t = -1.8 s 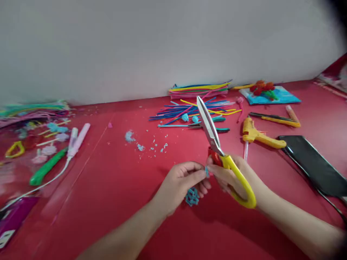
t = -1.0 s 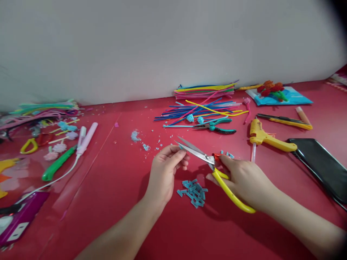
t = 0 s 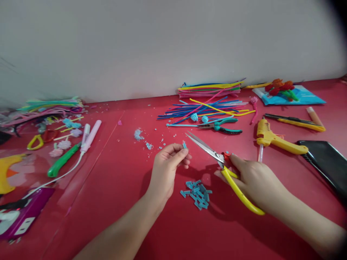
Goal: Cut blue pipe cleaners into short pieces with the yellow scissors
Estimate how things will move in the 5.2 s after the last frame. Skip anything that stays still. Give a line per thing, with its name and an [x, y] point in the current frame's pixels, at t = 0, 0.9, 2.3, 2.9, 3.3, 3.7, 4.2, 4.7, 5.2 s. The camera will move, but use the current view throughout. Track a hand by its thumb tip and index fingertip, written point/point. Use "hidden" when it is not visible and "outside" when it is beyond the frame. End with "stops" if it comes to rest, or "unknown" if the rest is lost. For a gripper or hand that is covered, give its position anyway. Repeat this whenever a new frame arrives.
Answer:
yellow-handled scissors: [221, 162] [215, 167] [229, 153] [227, 157] [228, 155] [225, 158] [215, 164] [215, 167] [216, 167]
short blue pipe cleaner piece: [184, 146] [181, 145] [209, 162] [215, 172] [218, 175] [203, 162] [187, 148] [182, 145] [182, 145]
left hand: [187, 151]/[188, 153] [184, 152]/[185, 151] [209, 166]/[212, 169] [218, 177]/[218, 178] [219, 179]/[219, 183] [219, 180]/[218, 181] [190, 154]/[191, 154] [184, 151]/[187, 151] [184, 150]/[188, 151]
right hand: [223, 173]/[233, 169] [218, 180]/[229, 179] [219, 169]/[220, 171] [221, 176]/[226, 180] [220, 174]/[224, 177] [222, 176]/[228, 179] [218, 178]/[227, 175] [220, 178]/[227, 173] [219, 179]/[227, 176]

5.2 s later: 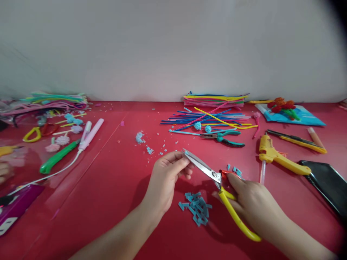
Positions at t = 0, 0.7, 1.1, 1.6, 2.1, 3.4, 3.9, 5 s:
yellow-handled scissors: [218, 180] [221, 177] [236, 167] [233, 166] [228, 171] [219, 179] [219, 179] [233, 174]
short blue pipe cleaner piece: [187, 154] [188, 154] [213, 178] [217, 184] [210, 175] [188, 154] [188, 155] hidden
left hand: [188, 160]/[192, 161] [190, 160]/[192, 162] [215, 181]/[216, 187] [219, 187]/[218, 194] [213, 180]/[212, 182] [191, 160]/[193, 161] [190, 160]/[193, 160] [218, 193]/[220, 194]
right hand: [221, 193]/[229, 191] [224, 189]/[231, 187] [223, 184]/[222, 182] [223, 184]/[223, 187] [221, 187]/[229, 189] [222, 192]/[230, 189] [223, 190]/[233, 190] [224, 189]/[226, 192]

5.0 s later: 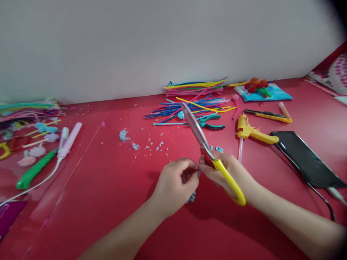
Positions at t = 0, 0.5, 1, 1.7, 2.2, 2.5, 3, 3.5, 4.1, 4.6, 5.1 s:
yellow-handled scissors: [210, 154] [219, 144] [202, 159] [201, 164] [201, 164] [201, 164] [206, 156] [211, 149] [211, 153] [216, 145] [220, 139]
short blue pipe cleaner piece: hidden [199, 169] [173, 145] [166, 141] [166, 141] [166, 142] [177, 148] [200, 172] [200, 167] hidden hidden
left hand: [198, 173]/[200, 174] [200, 171]/[198, 174] [173, 150]/[174, 149] [168, 148]/[170, 147] [168, 148]/[170, 147] [168, 148]/[170, 146] [177, 152]/[179, 152] [201, 174]/[201, 176] [200, 168]/[201, 176] [168, 148]/[166, 157] [181, 158]/[177, 143]
right hand: [203, 169]/[205, 171] [205, 159]/[212, 167] [202, 173]/[212, 168] [201, 175]/[211, 172] [202, 175]/[212, 173] [202, 174]/[214, 174] [203, 168]/[211, 170] [206, 166]/[207, 170] [204, 168]/[206, 171] unknown

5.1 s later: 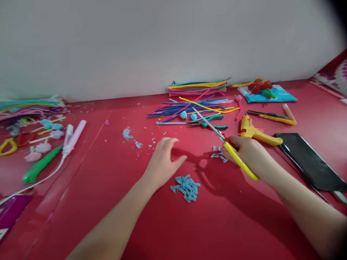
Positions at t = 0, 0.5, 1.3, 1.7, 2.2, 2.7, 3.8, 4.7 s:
yellow-handled scissors: [223, 139] [217, 146] [213, 153] [211, 156] [210, 163] [205, 158] [204, 161] [205, 161]
short blue pipe cleaner piece: hidden hidden [194, 167] [203, 171] [203, 172] [175, 144] [171, 142] [170, 142]
left hand: [183, 157]/[180, 142] [172, 149]/[175, 148] [190, 168]/[191, 170] [201, 174]/[201, 174] [204, 175]/[201, 175] [177, 151]/[176, 150] [174, 149]/[173, 149] [173, 148]/[173, 147]
right hand: [224, 149]/[231, 153] [219, 154]/[227, 158] [210, 165]/[212, 168] [208, 173]/[211, 174] [207, 174]/[211, 175] [207, 171]/[212, 164] [207, 171]/[216, 167] [206, 170]/[217, 169]

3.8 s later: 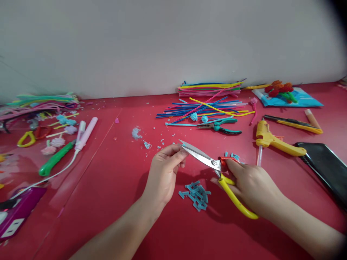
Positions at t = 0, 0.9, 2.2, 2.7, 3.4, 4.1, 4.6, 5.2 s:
yellow-handled scissors: [216, 167] [217, 168] [218, 162] [215, 166] [215, 167] [221, 163] [236, 156] [223, 164]
short blue pipe cleaner piece: [184, 146] [184, 146] [190, 149] [184, 145] [183, 146] [199, 155] [220, 181] [198, 156]
left hand: [187, 154]/[186, 153] [187, 152]/[186, 151] [192, 155]/[191, 153] [185, 152]/[186, 153] [185, 152]/[186, 151] [198, 160]/[200, 159] [221, 182]/[222, 186] [201, 162]/[200, 161]
right hand: [219, 178]/[229, 174] [219, 177]/[231, 177] [218, 176]/[229, 171] [218, 178]/[228, 174] [219, 178]/[230, 176] [219, 178]/[229, 177] [223, 176]/[228, 182] [219, 179]/[229, 176]

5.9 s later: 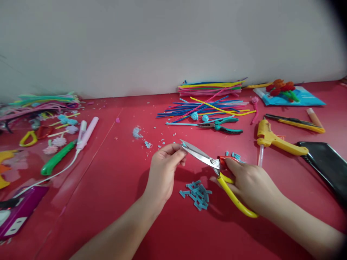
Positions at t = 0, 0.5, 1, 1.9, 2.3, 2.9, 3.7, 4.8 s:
yellow-handled scissors: [216, 166] [217, 165] [217, 165] [236, 155] [231, 160] [215, 166] [216, 167] [229, 159]
short blue pipe cleaner piece: [184, 145] [184, 146] [184, 147] [219, 176] [215, 171] [184, 146] [183, 147] [215, 172]
left hand: [185, 152]/[187, 153] [186, 152]/[187, 152] [186, 151]/[186, 153] [221, 179]/[221, 186] [216, 175]/[214, 177] [186, 153]/[186, 155] [185, 153]/[186, 154] [217, 176]/[217, 180]

